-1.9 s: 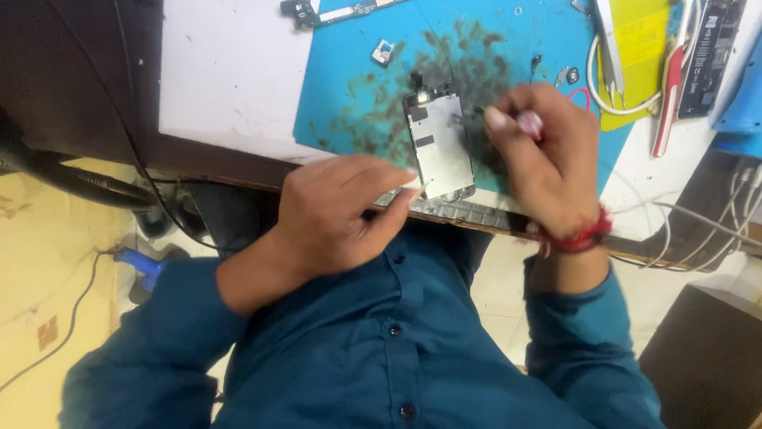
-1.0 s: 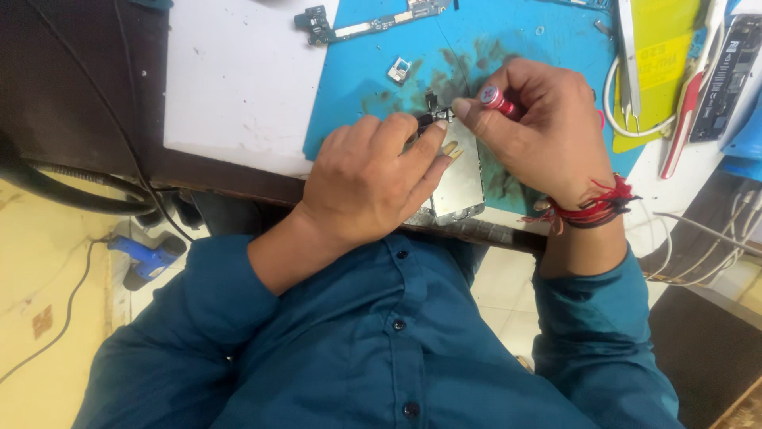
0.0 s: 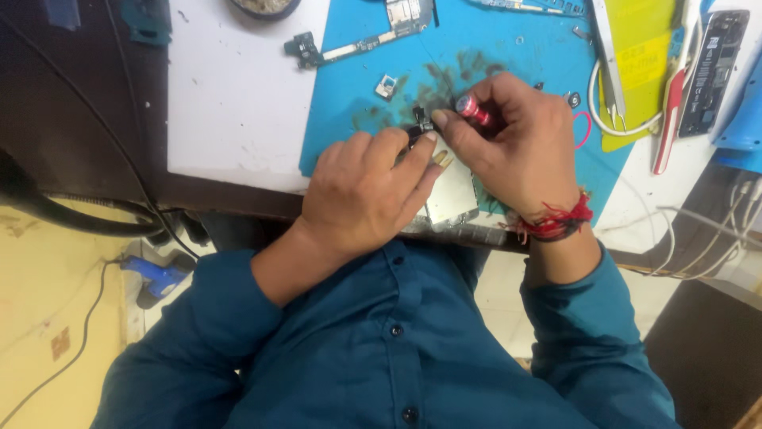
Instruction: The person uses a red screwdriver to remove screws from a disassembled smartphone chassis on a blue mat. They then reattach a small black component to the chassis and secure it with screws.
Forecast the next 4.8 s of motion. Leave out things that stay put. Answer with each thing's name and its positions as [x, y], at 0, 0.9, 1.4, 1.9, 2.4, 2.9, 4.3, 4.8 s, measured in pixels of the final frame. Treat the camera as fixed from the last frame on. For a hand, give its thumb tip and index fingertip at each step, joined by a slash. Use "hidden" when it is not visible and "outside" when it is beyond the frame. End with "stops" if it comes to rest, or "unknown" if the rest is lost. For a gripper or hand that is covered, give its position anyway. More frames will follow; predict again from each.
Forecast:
smartphone chassis with silver back plate: [448, 179] [600, 98] [452, 240] [434, 268] [442, 258] [437, 264] [429, 289] [429, 289]
red screwdriver: [474, 112] [700, 133] [492, 260] [485, 250] [482, 242] [464, 250] [467, 277] [466, 294]
left hand: [434, 171]/[431, 138] [614, 106]/[625, 4] [446, 246]/[450, 207] [430, 277]/[437, 240] [441, 273]/[445, 237] [433, 276]/[440, 250] [424, 292]/[433, 270] [424, 290]/[434, 267]
right hand: [444, 119]/[473, 116] [587, 158]/[707, 93] [445, 283]/[487, 246] [456, 246]/[458, 234] [463, 239]/[462, 229] [454, 253]/[450, 243] [446, 275]/[447, 265] [440, 277]/[447, 273]

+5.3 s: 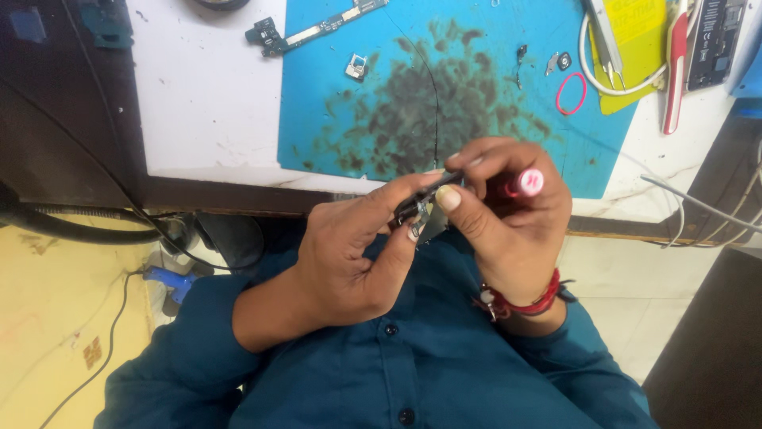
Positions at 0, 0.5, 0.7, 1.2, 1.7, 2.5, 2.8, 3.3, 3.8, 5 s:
smartphone chassis with silver back plate: [429, 213] [439, 220] [443, 216] [450, 221] [447, 232] [450, 251] [459, 244] [447, 249] [444, 244] [449, 255]
red screwdriver: [523, 185] [523, 159] [539, 159] [552, 184] [531, 201] [526, 212] [535, 210] [522, 222] [526, 218] [521, 223]
left hand: [411, 222]/[432, 169] [425, 207]/[444, 169] [426, 203]/[446, 165] [437, 206]/[457, 168] [432, 241]/[452, 186] [437, 233]/[457, 199] [443, 222]/[461, 194] [443, 217]/[453, 207] [438, 217]/[450, 206] [438, 245]/[454, 213]
right hand: [447, 195]/[473, 180] [453, 186]/[480, 166] [471, 185]/[491, 159] [479, 179]/[509, 160] [471, 191]/[498, 166] [471, 204]/[490, 182] [479, 200]/[502, 176] [471, 210]/[493, 191] [466, 216]/[498, 189] [466, 215]/[505, 194]

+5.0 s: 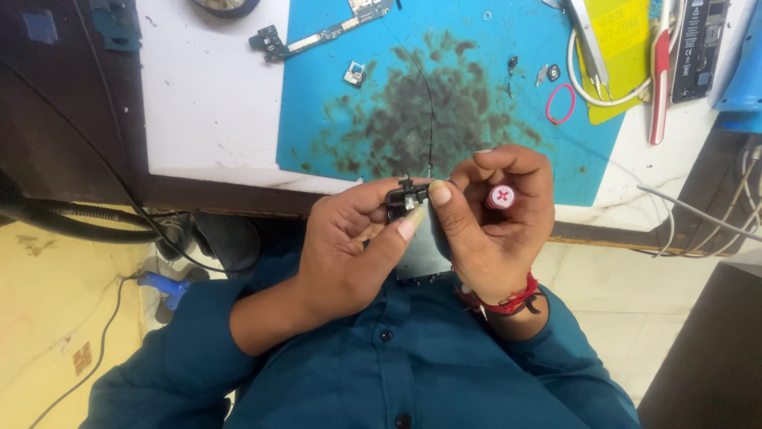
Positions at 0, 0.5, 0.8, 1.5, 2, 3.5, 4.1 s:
smartphone chassis with silver back plate: [421, 234] [430, 234] [427, 233] [327, 214] [303, 214] [361, 185] [368, 197]
red screwdriver: [500, 198] [506, 196] [496, 195] [398, 108] [392, 97] [483, 211] [447, 176]
small black component: hidden hidden hidden hidden [320, 92] [420, 186] hidden
left hand: [409, 222]/[427, 188] [420, 218]/[438, 189] [418, 220]/[441, 194] [298, 199]/[310, 167] [275, 197]/[290, 165] [342, 169]/[363, 136] [355, 183]/[375, 152]
right hand: [441, 190]/[483, 166] [451, 190]/[486, 165] [437, 196]/[478, 165] [382, 99]/[382, 85] [356, 108]/[370, 114] [414, 178]/[433, 173] [391, 171]/[400, 160]

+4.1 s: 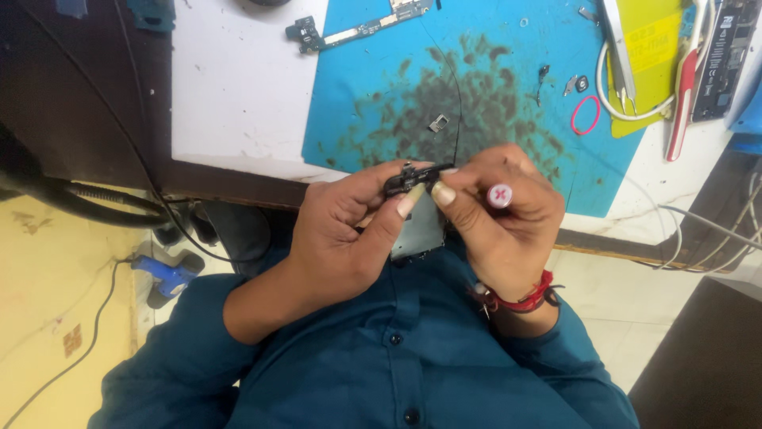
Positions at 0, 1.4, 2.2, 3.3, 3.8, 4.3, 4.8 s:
smartphone chassis with silver back plate: [417, 214] [426, 219] [425, 206] [426, 227] [421, 226] [428, 221] [433, 242]
red screwdriver: [499, 198] [499, 170] [492, 175] [478, 230] [467, 224] [508, 175] [524, 167]
left hand: [407, 201]/[427, 170] [413, 216]/[431, 180] [417, 208]/[428, 168] [413, 213]/[434, 182] [412, 209]/[433, 175] [419, 227]/[440, 194] [429, 227]/[451, 201]
right hand: [440, 189]/[452, 179] [446, 198]/[459, 167] [445, 195]/[460, 172] [445, 195]/[453, 183] [449, 195]/[452, 179] [450, 210]/[465, 173] [464, 210]/[481, 171]

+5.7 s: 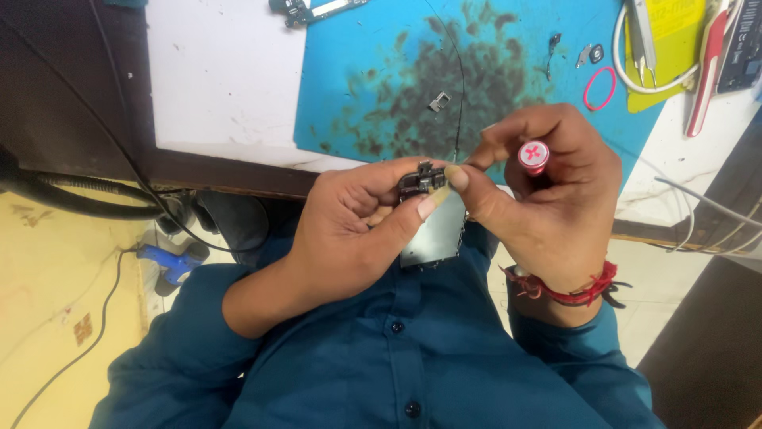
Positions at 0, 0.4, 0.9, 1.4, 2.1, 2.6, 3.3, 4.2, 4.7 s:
smartphone chassis with silver back plate: [431, 218] [429, 225] [395, 206] [417, 197] [422, 206] [427, 201] [451, 195] [441, 184] [444, 179]
red screwdriver: [533, 158] [534, 164] [471, 115] [536, 205] [533, 218] [537, 232] [547, 253] [547, 168] [535, 150]
small metal bracket: [439, 102] [439, 102] [437, 107] [448, 186] [442, 193] [447, 195] [464, 198] hidden hidden
left hand: [427, 207]/[452, 175] [417, 200]/[435, 175] [378, 187]/[394, 158] [403, 195]/[417, 161] [423, 209]/[432, 166] [422, 208]/[435, 166] [426, 196]/[457, 159] [433, 202]/[455, 142] [434, 187]/[456, 136]
right hand: [458, 174]/[498, 147] [477, 162]/[493, 142] [442, 113]/[453, 103] [452, 204]/[472, 190] [447, 207]/[468, 197] [450, 210]/[472, 201] [461, 207]/[490, 186] [461, 178]/[478, 172] [456, 168]/[478, 171]

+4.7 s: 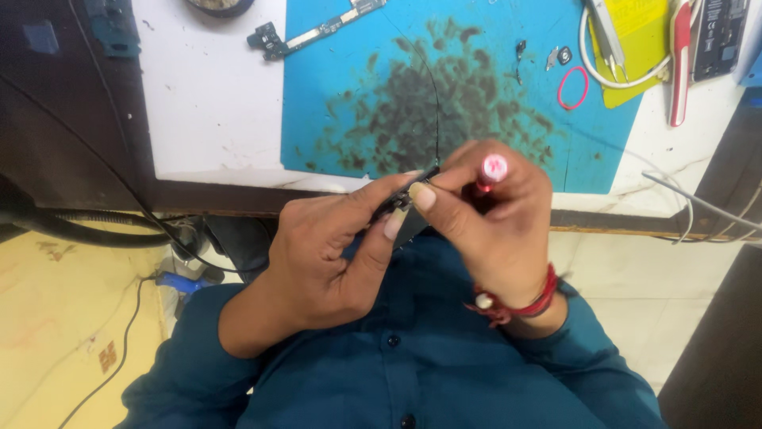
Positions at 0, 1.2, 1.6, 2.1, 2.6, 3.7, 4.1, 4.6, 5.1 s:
smartphone chassis with silver back plate: [408, 206] [411, 233] [409, 227] [418, 233] [430, 183] [417, 161] [413, 149] stops
red screwdriver: [491, 174] [504, 175] [495, 177] [500, 191] [529, 163] [504, 165] [449, 164] [454, 157] [463, 146]
small metal bracket: hidden [415, 188] [413, 183] [432, 198] [455, 154] [435, 141] [433, 128] [432, 121] [435, 126]
left hand: [397, 215]/[412, 169] [393, 206]/[415, 179] [394, 205]/[411, 178] [422, 217]/[440, 205] [447, 198]/[450, 166] [412, 173]/[427, 135] [412, 167]/[423, 124] [416, 162]/[423, 131] [417, 163]/[425, 123]
right hand: [421, 195]/[442, 196] [434, 182]/[459, 157] [429, 181]/[468, 151] [445, 201]/[449, 187] [479, 158]/[479, 152] [476, 149]/[478, 140] [445, 160]/[438, 133] [451, 149]/[443, 126] [471, 146]/[456, 125]

